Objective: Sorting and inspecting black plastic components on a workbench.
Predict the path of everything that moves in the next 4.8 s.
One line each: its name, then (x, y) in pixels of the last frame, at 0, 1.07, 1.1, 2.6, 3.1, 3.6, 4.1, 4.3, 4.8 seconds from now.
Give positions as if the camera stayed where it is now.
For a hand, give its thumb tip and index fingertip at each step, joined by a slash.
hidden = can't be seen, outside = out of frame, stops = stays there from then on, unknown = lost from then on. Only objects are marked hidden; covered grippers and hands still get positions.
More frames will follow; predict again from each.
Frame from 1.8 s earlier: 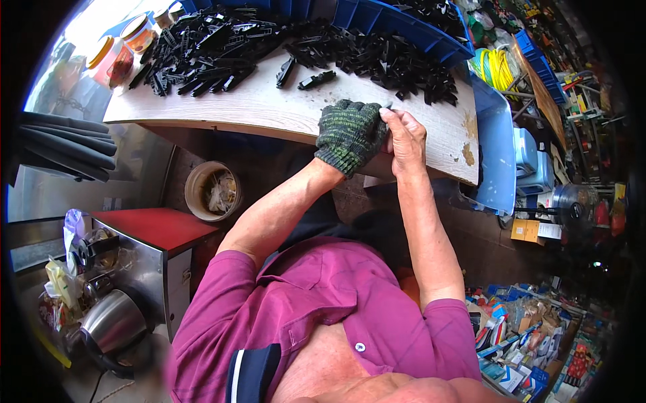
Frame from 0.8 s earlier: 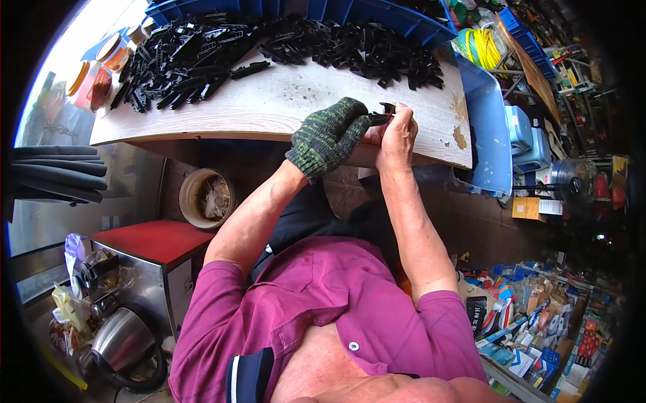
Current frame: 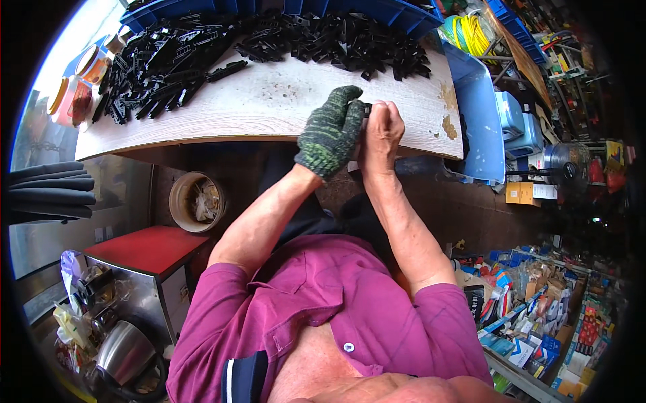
long black plastic part: (227, 71) (271, 80) (272, 79) hidden (349, 112) (355, 109) (360, 111) (373, 107) (364, 114)
small black plastic clip: hidden (371, 76) (371, 76) (352, 101) (368, 99) (366, 102) (371, 106) (380, 106) (375, 107)
left hand: (356, 107)/(357, 94) (270, 87)/(266, 83) (271, 86)/(266, 82) (310, 95)/(297, 78) (338, 115)/(337, 106) (342, 105)/(343, 102) (352, 104)/(354, 99) (366, 106)/(366, 97) (352, 105)/(352, 95)
right hand: (379, 103)/(372, 117) (379, 69)/(387, 80) (377, 69)/(385, 81) (360, 90)/(354, 106) (381, 92)/(372, 105) (379, 97)/(372, 109) (386, 101)/(376, 110) (386, 104)/(380, 117) (387, 102)/(376, 109)

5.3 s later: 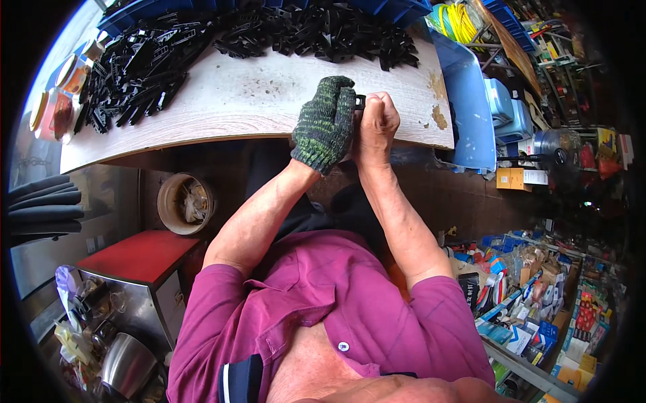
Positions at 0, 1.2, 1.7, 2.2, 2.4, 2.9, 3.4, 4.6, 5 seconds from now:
long black plastic part: hidden (262, 63) (266, 69) (256, 73) (252, 74) (252, 74) (252, 74) (344, 103) (347, 103)
small black plastic clip: hidden hidden hidden (397, 75) (378, 77) (346, 78) (345, 91) (356, 95) (355, 95)
left hand: (350, 95)/(350, 84) (251, 73)/(254, 55) (260, 72)/(256, 63) (274, 78)/(271, 63) (329, 99)/(322, 81) (347, 96)/(340, 81) (337, 98)/(332, 89) (329, 101)/(332, 96) (335, 99)/(334, 97)
right hand: (371, 95)/(366, 110) (390, 59)/(400, 66) (388, 61)/(395, 65) (398, 70)/(398, 76) (382, 76)/(380, 82) (351, 83)/(346, 85) (346, 79)/(342, 94) (368, 89)/(357, 102) (366, 89)/(360, 104)

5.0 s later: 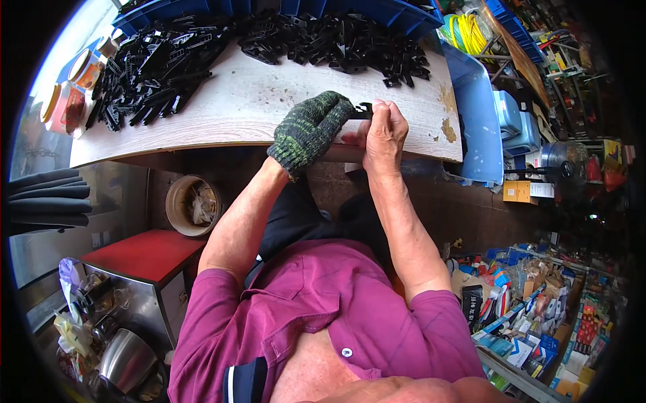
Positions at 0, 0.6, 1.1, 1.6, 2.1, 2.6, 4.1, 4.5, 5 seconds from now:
long black plastic part: (358, 115) (362, 121) (376, 120) (451, 103) hidden hidden hidden hidden hidden
small black plastic clip: (366, 107) (373, 113) (379, 114) hidden hidden hidden hidden hidden hidden
long black plastic part: hidden hidden hidden hidden (292, 77) (280, 83) (280, 83) (330, 97) (365, 114)
small black plastic clip: hidden hidden hidden hidden (392, 82) (397, 88) (369, 104) (382, 101) (380, 108)
left hand: (346, 110)/(346, 107) (344, 107)/(347, 98) (367, 121)/(368, 104) (273, 77)/(261, 70) (291, 86)/(286, 71) (346, 106)/(345, 87) (329, 90)/(316, 81) (324, 102)/(320, 92) (355, 111)/(355, 107)
right hand: (377, 101)/(371, 115) (382, 107)/(377, 124) (387, 109)/(385, 126) (469, 99)/(460, 108) (394, 85)/(398, 80) (399, 88)/(401, 93) (378, 96)/(375, 106) (395, 96)/(386, 109) (393, 101)/(385, 115)

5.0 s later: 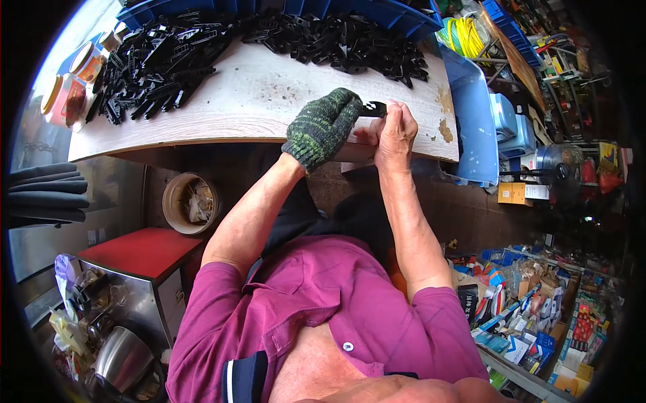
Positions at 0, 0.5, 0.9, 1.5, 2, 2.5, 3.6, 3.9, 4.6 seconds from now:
long black plastic part: (367, 111) (376, 113) (447, 107) hidden hidden hidden hidden hidden hidden
long black plastic part: hidden hidden hidden (295, 79) (292, 79) (283, 85) (347, 108) (354, 113) (383, 102)
small black plastic clip: hidden hidden hidden hidden (403, 77) (385, 94) (370, 101) (365, 105) (394, 103)
left hand: (356, 109)/(355, 106) (363, 107)/(362, 91) (258, 41)/(262, 23) (288, 86)/(291, 72) (291, 81)/(281, 65) (333, 104)/(337, 75) (335, 111)/(332, 99) (340, 111)/(341, 103) (323, 75)/(318, 58)
right hand: (393, 100)/(384, 114) (397, 104)/(392, 119) (471, 106)/(463, 110) (400, 75)/(407, 82) (406, 80)/(410, 86) (390, 96)/(387, 99) (383, 97)/(374, 114) (378, 99)/(373, 119) (404, 97)/(398, 115)

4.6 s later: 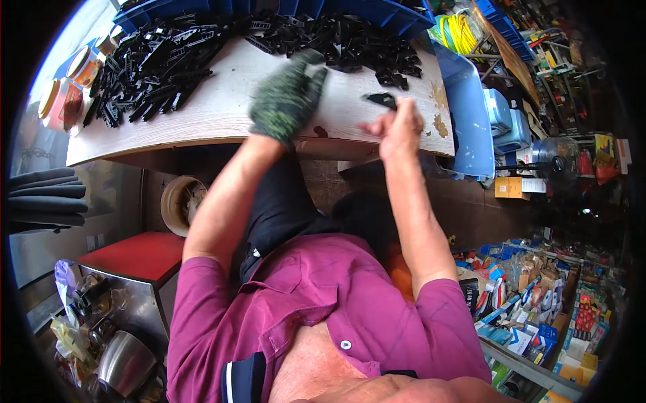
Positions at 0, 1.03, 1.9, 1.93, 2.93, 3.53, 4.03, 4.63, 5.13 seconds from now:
long black plastic part: (259, 44) (267, 56) (257, 63) (257, 63) (355, 110) (357, 115) (427, 92) hidden hidden
small black plastic clip: hidden (409, 80) (351, 100) (351, 99) (367, 102) (371, 111) hidden hidden hidden
long black plastic part: hidden hidden hidden hidden hidden hidden (206, 74) (253, 55) (253, 55)
left hand: (321, 74)/(315, 58) (268, 62)/(262, 53) (343, 85)/(341, 78) (343, 86)/(340, 80) (347, 109)/(347, 103) (347, 109)/(337, 90) (213, 94)/(202, 83) (282, 88)/(276, 75) (275, 92)/(271, 81)
right hand: (400, 95)/(394, 112) (408, 84)/(410, 88) (356, 96)/(349, 101) (357, 96)/(349, 102) (379, 95)/(370, 110) (385, 100)/(378, 115) (443, 94)/(433, 110) (399, 82)/(407, 80) (397, 81)/(401, 84)

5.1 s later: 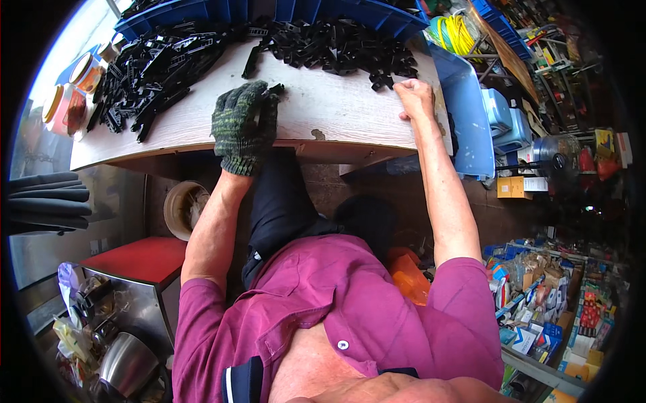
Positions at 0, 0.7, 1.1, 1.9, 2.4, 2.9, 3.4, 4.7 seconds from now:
long black plastic part: (275, 92) (276, 91) (269, 95) (269, 95) (269, 95) (322, 108) (350, 117) (429, 91)
small black plastic clip: hidden hidden (398, 82) (348, 109) (345, 112) (361, 104) (357, 110) hidden
left hand: (274, 98)/(269, 87) (284, 109)/(281, 95) (290, 110)/(288, 98) (337, 100)/(339, 92) (333, 101)/(327, 95) (311, 117)/(309, 107) (342, 113)/(340, 103) (281, 82)/(276, 72)
right hand: (394, 83)/(398, 86) (389, 77)/(396, 79) (399, 82)/(399, 86) (354, 102)/(343, 110) (349, 103)/(345, 113) (372, 96)/(358, 111) (368, 102)/(358, 117) (381, 81)/(387, 88)

